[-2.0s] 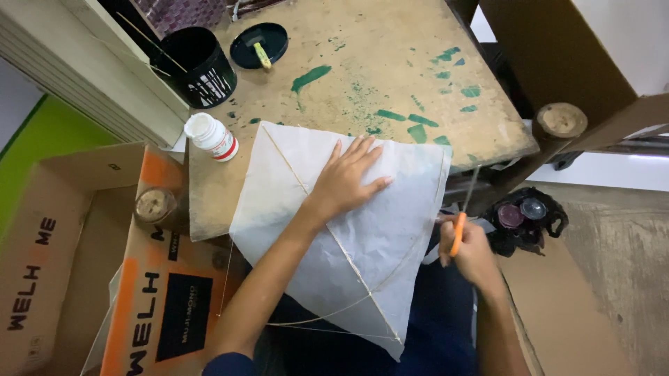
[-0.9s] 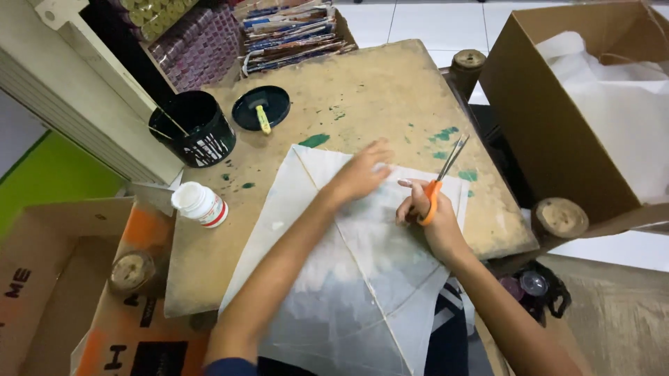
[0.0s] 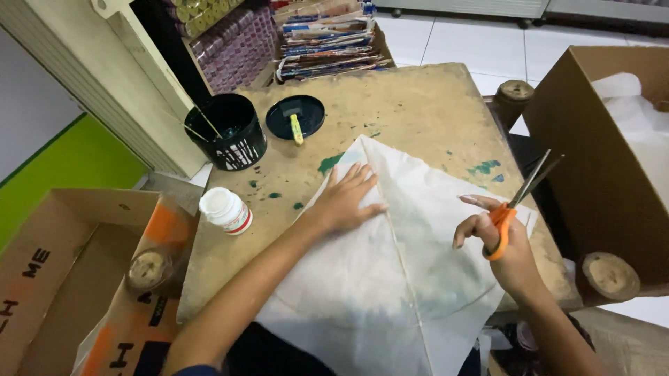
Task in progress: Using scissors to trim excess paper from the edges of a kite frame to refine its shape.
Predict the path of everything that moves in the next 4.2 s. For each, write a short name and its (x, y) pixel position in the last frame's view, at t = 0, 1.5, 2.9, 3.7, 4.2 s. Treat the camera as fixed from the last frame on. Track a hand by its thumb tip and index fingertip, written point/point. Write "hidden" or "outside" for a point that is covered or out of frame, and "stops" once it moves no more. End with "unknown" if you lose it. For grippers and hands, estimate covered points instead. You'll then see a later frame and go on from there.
white paper kite with bamboo frame: (397, 247) (417, 221) (410, 201) (404, 194) (422, 189)
orange-handled scissors: (511, 207) (463, 203) (483, 206) (468, 208) (472, 217)
left hand: (387, 207)/(377, 177) (368, 261)/(370, 218) (340, 222)/(336, 219) (345, 224)/(343, 209) (364, 209)/(355, 191)
right hand: (475, 211)/(454, 218) (431, 218)/(426, 207) (450, 222)/(444, 203) (434, 227)/(429, 209) (440, 233)/(433, 233)

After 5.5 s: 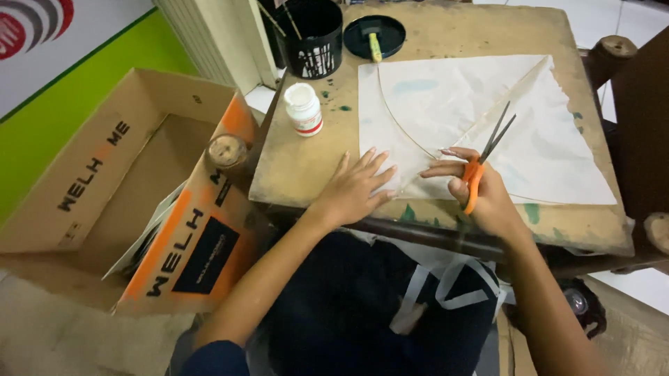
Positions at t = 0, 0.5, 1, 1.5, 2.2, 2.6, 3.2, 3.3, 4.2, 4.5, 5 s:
white paper kite with bamboo frame: (478, 127) (465, 143) (458, 153) (455, 156) stops
orange-handled scissors: (481, 162) (439, 201) (403, 252) (387, 268) (386, 264) (381, 252) (379, 246) stops
left hand: (395, 193)/(399, 171) (377, 220)/(382, 192) (364, 233)/(364, 208) (361, 218)/(363, 196) (358, 219)/(369, 207) (359, 231)/(363, 202) (357, 216)/(361, 194) (356, 218)/(360, 195) (357, 213)/(356, 192) stops
right hand: (448, 182)/(441, 151) (410, 223)/(400, 188) (399, 280)/(369, 265) (389, 286)/(360, 290) (386, 280)/(357, 286) (380, 265)/(355, 278) (374, 254)/(353, 274) (373, 253)/(354, 275) (374, 253)/(354, 276) (371, 252)/(357, 283) (375, 253)/(355, 274)

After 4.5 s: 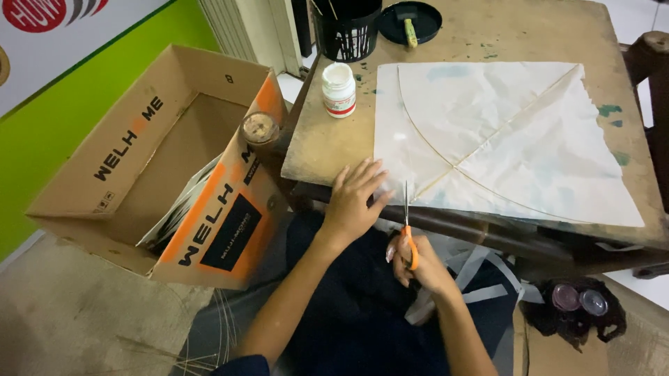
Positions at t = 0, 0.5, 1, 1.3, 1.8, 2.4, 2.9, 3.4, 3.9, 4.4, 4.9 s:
right hand: (402, 233)/(384, 263) (405, 234)/(381, 255) (402, 231)/(398, 274) (403, 232)/(395, 272) (406, 227)/(389, 262) (408, 222)/(418, 276) (403, 227)/(403, 269) (407, 217)/(416, 274) (406, 220)/(412, 273) (405, 220)/(386, 259) (408, 223)/(393, 265)

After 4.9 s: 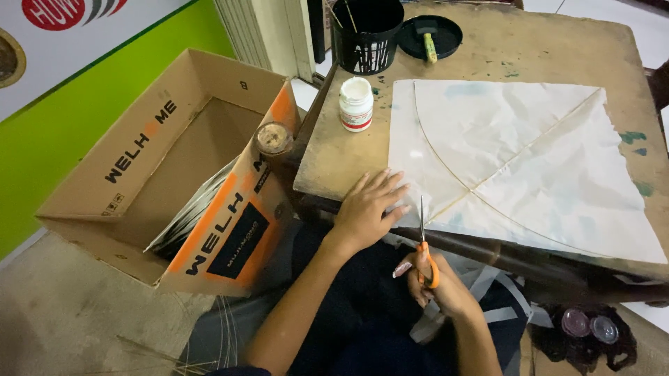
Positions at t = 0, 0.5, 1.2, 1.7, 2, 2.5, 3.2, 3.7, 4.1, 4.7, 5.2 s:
left hand: (407, 208)/(410, 187) (407, 210)/(409, 187) (408, 211)/(408, 184) (407, 212)/(408, 185) (406, 213)/(406, 186) (402, 229)/(405, 200) (398, 221)/(397, 183) stops
right hand: (422, 246)/(404, 287) (424, 243)/(426, 298) (422, 249)/(400, 278) (420, 242)/(401, 280) (417, 242)/(429, 296) (424, 256)/(415, 299) (422, 251)/(410, 293) (415, 250)/(399, 283) (422, 251)/(417, 299) (420, 253)/(423, 301) (420, 249)/(400, 286)

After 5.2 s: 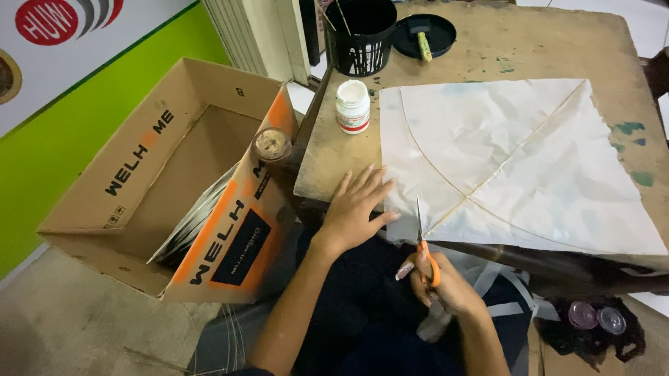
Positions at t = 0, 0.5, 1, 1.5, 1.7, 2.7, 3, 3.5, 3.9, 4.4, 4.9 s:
white paper kite with bamboo frame: (504, 161) (504, 162) (505, 161) (504, 161) (505, 159) (504, 159) (504, 160) (503, 160) (504, 162) (535, 167) (542, 170)
orange-handled scissors: (422, 240) (422, 240) (421, 237) (421, 234) (421, 231) (420, 231) (420, 230) (421, 229) (423, 238) (477, 264) (474, 253)
left hand: (398, 214)/(396, 180) (398, 213)/(396, 179) (398, 214)/(395, 180) (396, 214)/(394, 180) (397, 213)/(396, 179) (397, 214)/(395, 180) (398, 215)/(396, 180) (400, 215)/(396, 181) (398, 213)/(395, 182) (396, 183)/(403, 170) (436, 178)/(446, 167)
right hand: (420, 246)/(403, 284) (420, 247)/(431, 295) (419, 241)/(406, 286) (418, 239)/(405, 283) (415, 232)/(426, 286) (413, 238)/(413, 283) (415, 232)/(428, 287) (415, 234)/(399, 265) (422, 243)/(403, 274) (466, 291)/(480, 337) (462, 269)/(481, 319)

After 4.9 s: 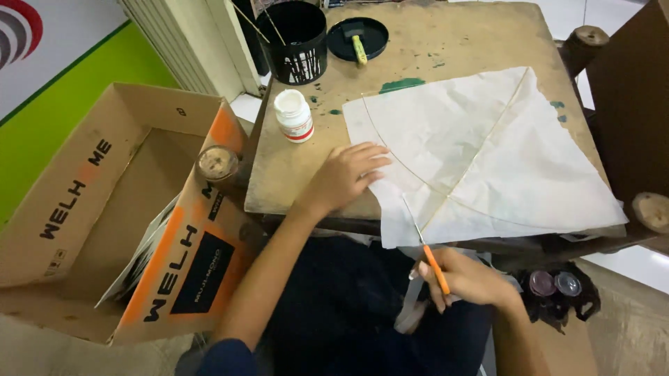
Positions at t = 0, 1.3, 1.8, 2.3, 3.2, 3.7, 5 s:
white paper kite with bamboo frame: (476, 157) (485, 105) (482, 111) (490, 123) (452, 114) (452, 119) (474, 104)
orange-handled scissors: (424, 244) (580, 170) (562, 170) (623, 180) (638, 174) (636, 160) (575, 158)
left hand: (382, 176)/(391, 164) (483, 158)/(491, 148) (435, 171)/(429, 169) (498, 197)/(492, 202) (418, 122)/(414, 91) (428, 130)/(414, 103) (448, 120)/(438, 100)
right hand: (414, 262)/(439, 307) (588, 173)/(518, 178) (575, 177)/(511, 162) (631, 189)/(557, 163) (603, 181)/(561, 204) (601, 164)/(552, 179) (540, 172)/(531, 142)

